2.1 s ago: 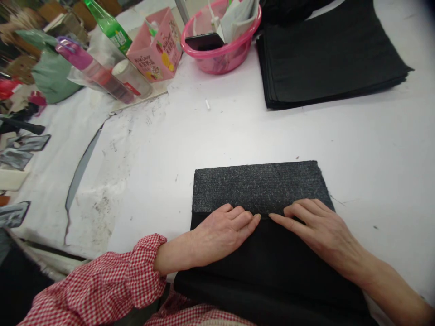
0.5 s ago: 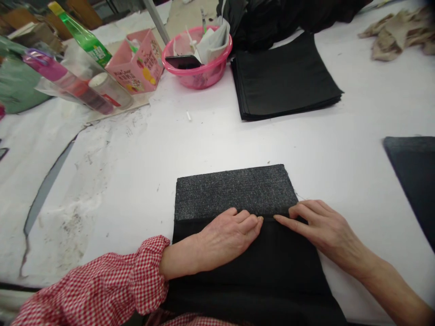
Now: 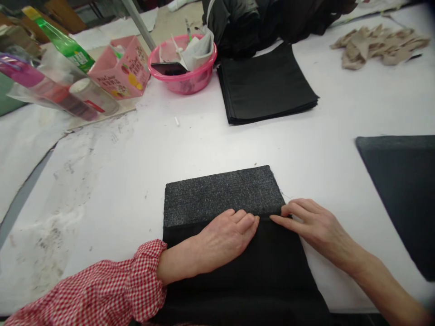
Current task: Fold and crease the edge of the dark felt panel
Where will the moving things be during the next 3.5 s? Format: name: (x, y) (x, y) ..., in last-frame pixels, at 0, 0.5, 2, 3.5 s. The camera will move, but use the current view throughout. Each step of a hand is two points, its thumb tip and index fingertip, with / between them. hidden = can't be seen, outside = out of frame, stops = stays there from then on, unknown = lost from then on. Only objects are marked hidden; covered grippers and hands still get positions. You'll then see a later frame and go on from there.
dark felt panel: (241, 270) (243, 268) (239, 267) (232, 266)
left hand: (249, 232)/(259, 219) (256, 231)/(268, 219) (268, 229)/(279, 217) (173, 244)/(182, 235)
right hand: (288, 221)/(272, 218) (293, 222)/(277, 218) (301, 223)/(288, 216) (304, 229)/(290, 216)

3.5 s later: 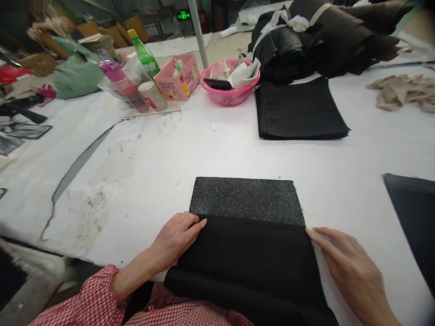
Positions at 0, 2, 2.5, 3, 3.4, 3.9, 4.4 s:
dark felt panel: (249, 261) (220, 305) hidden hidden hidden hidden hidden
left hand: (198, 229)/(207, 223) (187, 310)/(184, 314) (205, 296)/(219, 267) (192, 235)/(210, 221) (189, 212)/(219, 216) (211, 253)/(216, 214) (194, 226)/(220, 219)
right hand: (322, 245)/(309, 230) outside/(223, 302) unknown

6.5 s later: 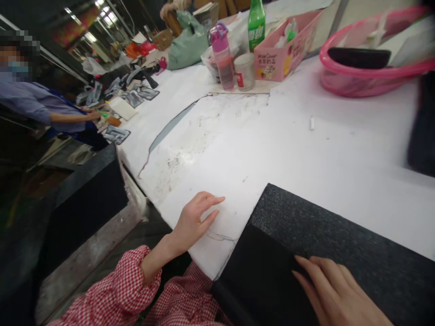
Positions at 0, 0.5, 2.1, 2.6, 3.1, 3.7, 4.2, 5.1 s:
dark felt panel: (299, 297) (317, 317) outside outside outside (312, 313) (306, 302) (301, 296)
left hand: (221, 212)/(228, 205) (268, 251)/(269, 244) (285, 259)/(276, 258) (282, 258)/(268, 253) (283, 260)/(270, 251) (265, 244)/(260, 232) (255, 234)/(263, 232) (251, 234)/(260, 231)
right hand: (305, 281)/(300, 260) (304, 270)/(303, 257) (305, 271)/(295, 252) (380, 323)/outside (343, 300)/(340, 275) (285, 258)/(281, 244) (298, 262)/(278, 242) (295, 258)/(276, 240)

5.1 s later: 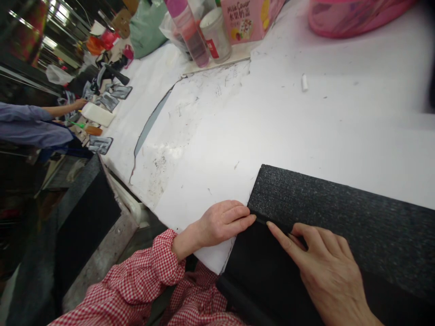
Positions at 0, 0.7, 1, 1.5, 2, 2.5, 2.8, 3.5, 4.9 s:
dark felt panel: (306, 285) (307, 291) (310, 296) (313, 299) (311, 298) (311, 301) (311, 302) (325, 309) (337, 323)
left hand: (247, 223)/(255, 219) (247, 222)/(257, 218) (246, 222)/(257, 219) (247, 221)/(257, 217) (247, 221)/(254, 217) (246, 223)/(255, 217) (245, 223)/(259, 218) (253, 234)/(266, 224) (264, 238)/(285, 232)
right hand: (298, 241)/(274, 225) (291, 240)/(272, 223) (294, 241)/(273, 224) (295, 242)/(272, 224) (293, 241)/(271, 223) (292, 240)/(271, 223) (292, 240)/(271, 222) (293, 243)/(274, 224) (338, 263)/(309, 242)

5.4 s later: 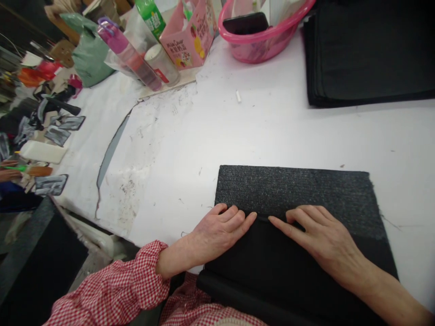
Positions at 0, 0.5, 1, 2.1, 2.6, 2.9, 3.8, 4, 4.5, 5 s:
dark felt panel: (285, 269) (287, 269) (294, 273) (305, 279) (306, 282) (308, 282) (310, 289) (308, 291) (303, 287) (299, 288)
left hand: (239, 227)/(256, 216) (251, 230)/(270, 219) (264, 230)/(283, 221) (296, 241)/(317, 230) (313, 244)/(336, 233) (322, 248)/(344, 237) (367, 261)/(378, 247) (365, 260)/(382, 247) (362, 258)/(383, 247) (366, 261)/(392, 249)
right hand: (294, 228)/(272, 218) (304, 231)/(282, 219) (321, 234)/(298, 225) (364, 245)/(336, 233) (390, 252)/(358, 236) (403, 255)/(369, 238) (422, 266)/(398, 246) outside/(428, 246) (426, 262)/(401, 248) (432, 270)/(409, 253)

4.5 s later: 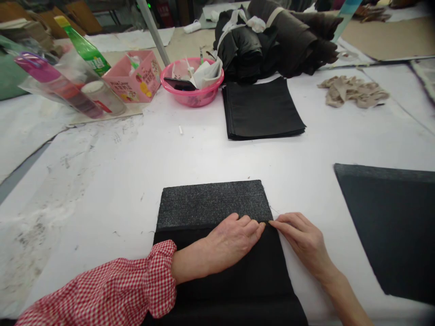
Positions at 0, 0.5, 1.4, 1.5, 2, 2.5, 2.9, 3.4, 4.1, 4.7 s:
left hand: (254, 236)/(264, 225) (258, 237)/(268, 225) (258, 239)/(267, 229) (258, 239)/(267, 229) (259, 240)/(268, 231) (256, 240)/(267, 229) (256, 239)/(265, 228) (258, 238)/(265, 229) (261, 237)/(271, 225) (181, 245)/(195, 233)
right hand: (282, 227)/(271, 223) (285, 231)/(274, 224) (282, 230)/(271, 221) (281, 229)/(272, 222) (278, 227)/(274, 224) (280, 230)/(275, 223) (279, 230)/(274, 221) (282, 233)/(272, 225) (291, 234)/(279, 221) (283, 235)/(274, 222)

